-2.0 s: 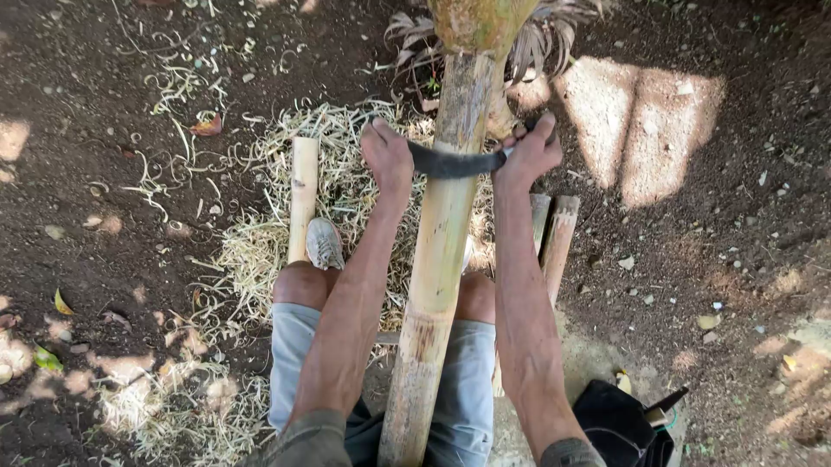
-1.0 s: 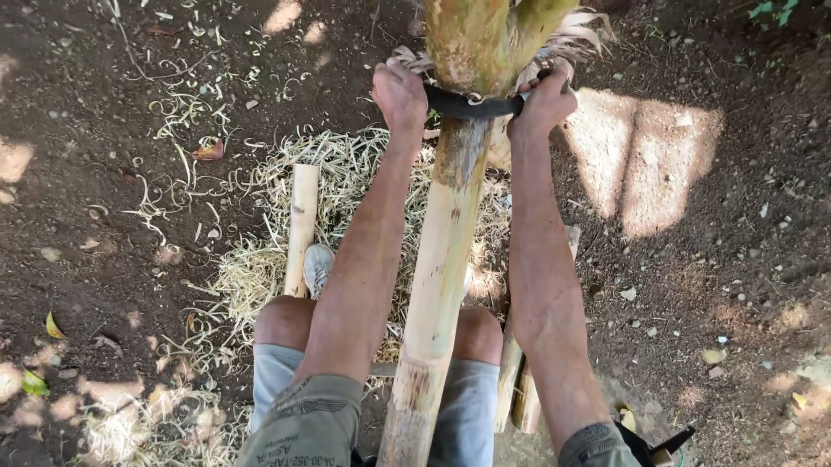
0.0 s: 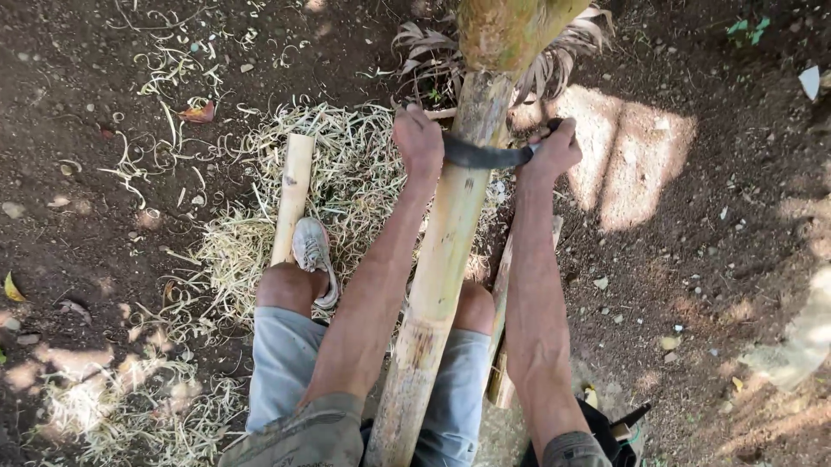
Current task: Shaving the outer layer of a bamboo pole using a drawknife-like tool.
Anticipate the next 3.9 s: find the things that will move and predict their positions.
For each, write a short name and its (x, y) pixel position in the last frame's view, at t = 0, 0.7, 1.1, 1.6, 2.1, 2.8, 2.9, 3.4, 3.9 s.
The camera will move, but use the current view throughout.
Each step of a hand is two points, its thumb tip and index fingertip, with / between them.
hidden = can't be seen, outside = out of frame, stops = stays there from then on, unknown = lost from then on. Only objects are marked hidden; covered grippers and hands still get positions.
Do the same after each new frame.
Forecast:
curved dark sickle knife: (491, 158) (499, 107) (492, 211) (505, 176) (508, 128) (472, 232) (472, 237) (478, 191) (492, 137)
left hand: (414, 102)/(423, 117) (428, 48)/(436, 60) (420, 155)/(431, 163) (433, 132)/(442, 140) (441, 83)/(438, 99) (403, 180)/(412, 190) (403, 184)/(409, 193) (409, 138)/(421, 147) (428, 72)/(430, 93)
right hand: (571, 117)/(554, 123) (578, 61)/(564, 67) (566, 171)/(549, 174) (586, 138)/(569, 140) (603, 79)/(583, 90) (550, 193)/(531, 204) (543, 201)/(528, 206) (556, 149)/(540, 153) (571, 103)/(554, 110)

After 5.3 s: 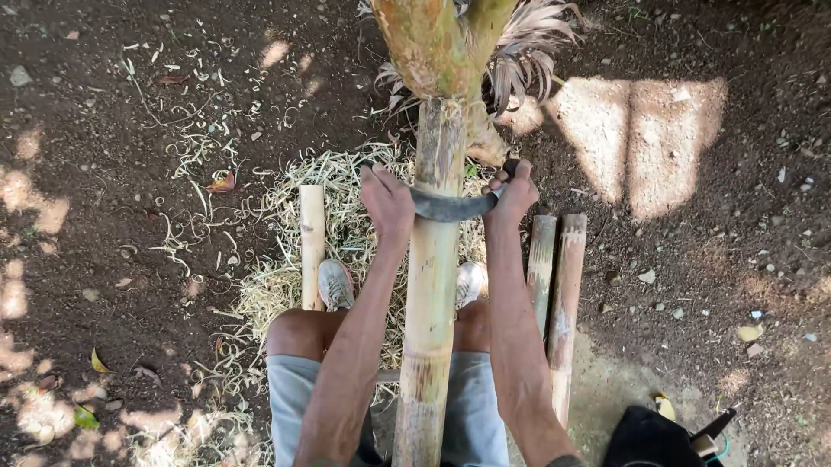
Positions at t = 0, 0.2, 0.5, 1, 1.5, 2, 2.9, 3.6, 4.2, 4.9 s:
curved dark sickle knife: (457, 209) (457, 189) (456, 149) (455, 111) (455, 159) (452, 183) (450, 106) (446, 249) (436, 282) (453, 209)
long thick bamboo pole: (431, 288) (431, 288) (431, 288) (431, 288) (431, 288) (431, 288) (431, 288) (427, 295) (435, 317) (437, 275)
left hand: (381, 165)/(392, 179) (377, 146)/(389, 158) (376, 101)/(381, 116) (371, 57)/(382, 76) (383, 112)/(391, 117) (375, 141)/(385, 147) (371, 50)/(377, 67) (447, 345)/(407, 301) (438, 361)/(418, 314) (366, 178)/(383, 191)
right hand: (527, 160)/(510, 167) (523, 141)/(505, 147) (519, 110)/(505, 116) (521, 64)/(508, 65) (511, 121)/(497, 123) (510, 136)/(494, 140) (517, 59)/(506, 59) (521, 198)/(502, 202) (513, 214)/(498, 221) (539, 138)/(522, 146)

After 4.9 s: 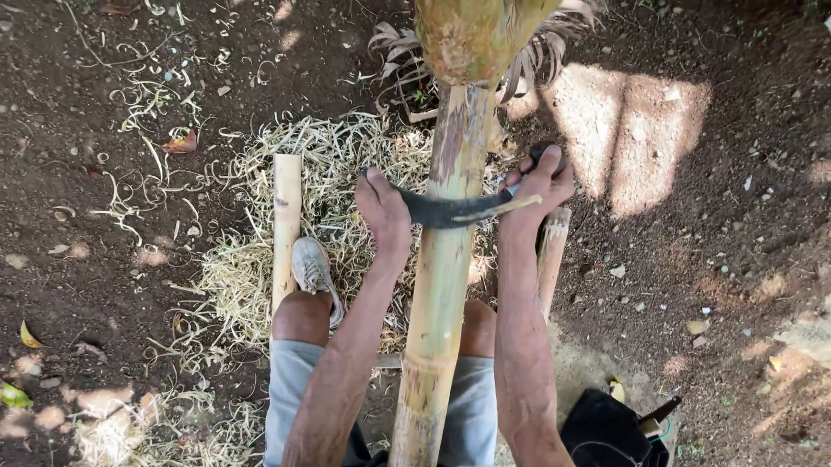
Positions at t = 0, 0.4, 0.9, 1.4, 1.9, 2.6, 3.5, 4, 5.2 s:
curved dark sickle knife: (461, 211) (460, 179) (461, 103) (463, 223) (468, 146) (475, 106) (469, 167) (474, 108) (467, 203)
left hand: (370, 170)/(387, 186) (373, 137)/(389, 150) (377, 60)/(389, 82) (383, 175)/(397, 185) (384, 94)/(397, 112) (387, 60)/(401, 81) (384, 129)/(400, 142) (388, 59)/(399, 82) (386, 152)/(399, 171)
right hand: (556, 148)/(538, 154) (552, 118)/(533, 122) (554, 52)/(536, 64) (545, 175)/(527, 176) (552, 93)/(534, 98) (556, 63)/(540, 70) (550, 113)/(537, 114) (557, 55)/(546, 63) (538, 157)/(528, 160)

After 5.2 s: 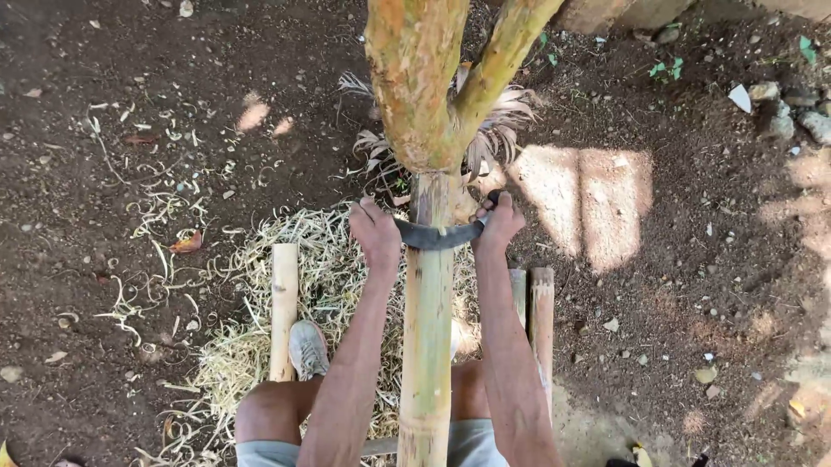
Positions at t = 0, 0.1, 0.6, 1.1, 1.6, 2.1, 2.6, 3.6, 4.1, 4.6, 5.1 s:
curved dark sickle knife: (445, 239) (446, 229) (451, 175) (443, 268) (443, 238) (445, 196) (447, 160) (444, 224) (445, 192) (451, 170) (450, 153)
left hand: (366, 198)/(380, 214) (367, 190)/(380, 207) (374, 140)/(384, 155) (369, 226)/(382, 235) (372, 192)/(383, 204) (377, 147)/(386, 161) (373, 113)/(383, 120) (376, 173)/(385, 184) (374, 136)/(382, 149) (385, 113)/(387, 122) (375, 105)/(383, 118)
right hand: (506, 192)/(497, 195) (506, 183)/(497, 186) (505, 131)/(497, 137) (503, 228)/(493, 227) (498, 200)/(488, 201) (502, 163)/(493, 164) (504, 126)/(496, 127) (496, 191)/(485, 190) (494, 162)/(483, 160) (501, 143)/(491, 140) (499, 119)/(491, 116)

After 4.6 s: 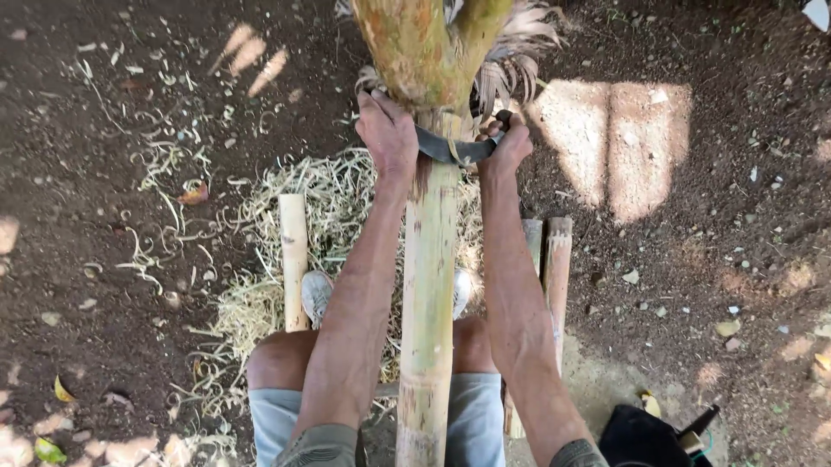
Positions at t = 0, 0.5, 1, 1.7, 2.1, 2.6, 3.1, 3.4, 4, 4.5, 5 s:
curved dark sickle knife: (458, 152) (456, 133) (454, 138) (447, 258) (443, 255) (449, 240) (449, 195) (449, 182) (452, 161) (453, 132) (449, 120)
long thick bamboo pole: (428, 293) (428, 293) (428, 293) (425, 315) (431, 311) (430, 297) stops
left hand: (379, 91)/(383, 100) (367, 83)/(378, 96) (365, 95)/(377, 109) (450, 351)/(398, 308) (432, 352)/(418, 312) (368, 217)/(376, 226) (363, 157)/(377, 175) (360, 143)/(379, 159) (361, 118)/(376, 136) (361, 92)/(379, 112) (353, 87)/(374, 103)
right hand: (516, 116)/(505, 114) (515, 89)/(505, 85) (519, 81)/(507, 82) (523, 224)/(506, 221) (525, 200)/(511, 203) (531, 189)/(518, 194) (527, 148)/(513, 147) (523, 132)/(509, 133) (526, 113)/(510, 114) (526, 80)/(513, 83) (519, 64)/(509, 70)

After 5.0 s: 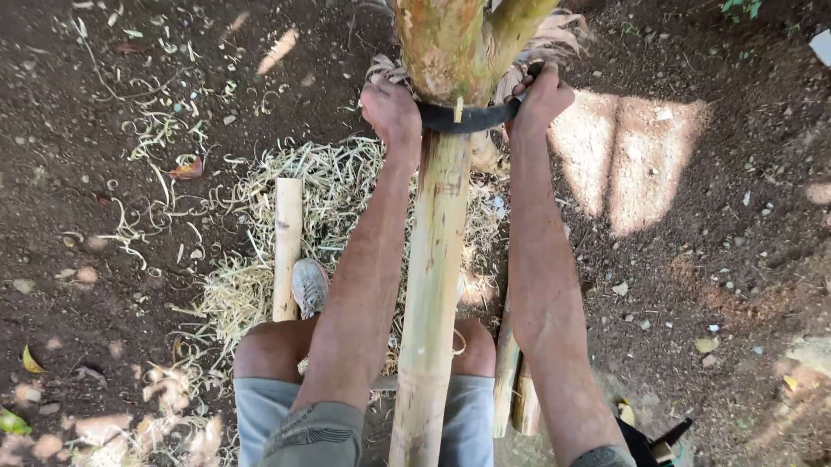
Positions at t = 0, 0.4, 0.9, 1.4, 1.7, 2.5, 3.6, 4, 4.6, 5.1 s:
curved dark sickle knife: (470, 119) (465, 153) (463, 232) (468, 178) (474, 151) (467, 197) (471, 134) (474, 121) (472, 167) (475, 119)
left hand: (377, 76)/(395, 95) (379, 108)/(392, 124) (382, 188)/(392, 202) (390, 128)/(403, 147) (390, 98)/(404, 116) (391, 139)/(399, 151) (383, 82)/(396, 107) (387, 67)/(397, 87) (389, 109)/(405, 126) (388, 56)/(399, 81)
right hand: (546, 70)/(535, 75) (530, 117)/(523, 110) (526, 195)/(518, 191) (535, 139)/(525, 136) (547, 108)/(536, 106) (533, 159)/(524, 159) (551, 84)/(538, 87) (547, 77)/(537, 72) (539, 124)/(527, 124) (548, 73)/(536, 75)

